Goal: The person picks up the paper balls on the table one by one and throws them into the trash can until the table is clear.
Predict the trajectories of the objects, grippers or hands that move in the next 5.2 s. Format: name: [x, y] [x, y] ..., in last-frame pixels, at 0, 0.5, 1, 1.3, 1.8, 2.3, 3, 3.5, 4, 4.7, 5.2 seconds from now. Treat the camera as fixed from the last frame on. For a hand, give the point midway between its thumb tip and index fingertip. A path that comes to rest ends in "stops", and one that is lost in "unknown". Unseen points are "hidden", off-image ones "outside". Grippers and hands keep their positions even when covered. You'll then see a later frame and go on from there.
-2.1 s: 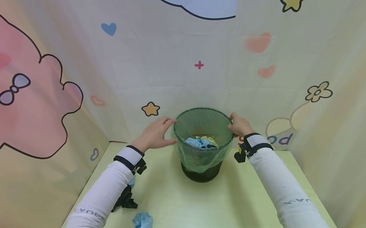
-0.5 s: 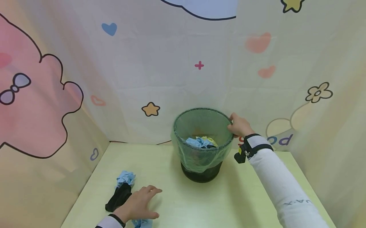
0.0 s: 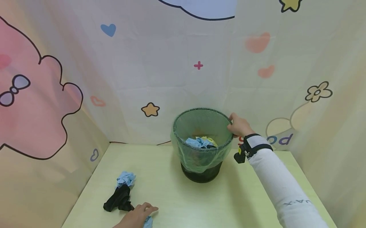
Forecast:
crumpled blue paper ball: [148, 222] [147, 222] [149, 221] [151, 214] [154, 201] [161, 183] [156, 160] [158, 150] [166, 137] [186, 130] [197, 126]
left hand: [162, 214] [159, 218] [159, 217] [159, 208] [160, 196] [166, 179] [163, 157] [165, 148] [171, 137] [190, 130] [201, 127]

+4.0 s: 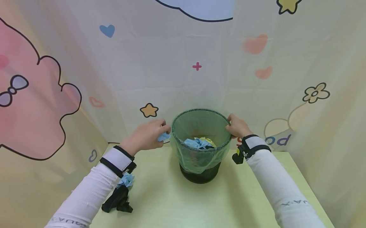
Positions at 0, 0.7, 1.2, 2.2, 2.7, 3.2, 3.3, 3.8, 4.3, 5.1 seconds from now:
crumpled blue paper ball: [164, 137] [184, 129] [194, 126] [207, 123] [196, 135] stops
left hand: [170, 137] [188, 130] [199, 127] [210, 124] [213, 124] [213, 124] [212, 125] [200, 123] [181, 126] [161, 144]

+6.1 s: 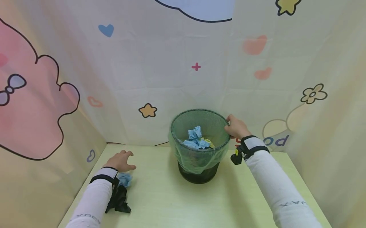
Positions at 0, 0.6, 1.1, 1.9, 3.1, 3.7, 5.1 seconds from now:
crumpled blue paper ball: [124, 180] [124, 180] [130, 178] [133, 181] [139, 163] [147, 150] [166, 135]
left hand: [140, 158] [138, 169] [139, 174] [138, 178] [145, 162] [154, 149] [174, 134]

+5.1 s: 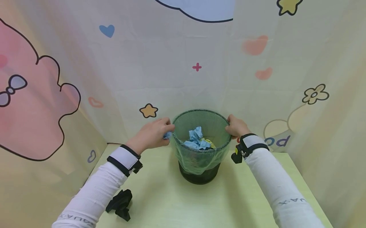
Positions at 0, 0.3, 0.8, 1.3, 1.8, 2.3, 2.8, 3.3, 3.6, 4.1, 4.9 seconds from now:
crumpled blue paper ball: [168, 136] [175, 133] [190, 129] [201, 127] [206, 125] [206, 123] [207, 121] [211, 134] stops
left hand: [175, 135] [181, 133] [195, 129] [206, 128] [210, 127] [210, 124] [211, 123] [215, 123] [214, 123] [201, 122] [176, 130]

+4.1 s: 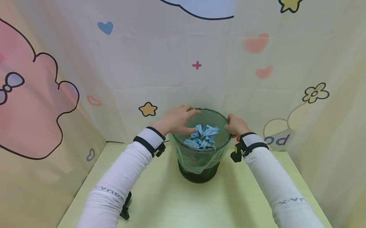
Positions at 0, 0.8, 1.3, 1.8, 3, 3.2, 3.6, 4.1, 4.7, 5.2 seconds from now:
crumpled black paper: [126, 206] [126, 206] [126, 206] [126, 206] [120, 204] [121, 204] [122, 203] [126, 197] [131, 185] [135, 171]
left hand: [201, 121] [175, 129] [157, 141] [145, 163] [134, 193] [133, 194] [133, 193] [136, 189] [141, 177] [144, 163]

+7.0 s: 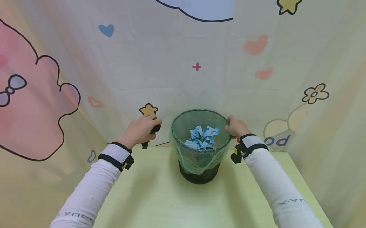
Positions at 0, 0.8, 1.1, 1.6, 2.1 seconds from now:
crumpled black paper: [153, 132] [172, 119] [179, 118] [191, 118] [199, 118]
left hand: [162, 130] [180, 118] [186, 117] [199, 117] [206, 117]

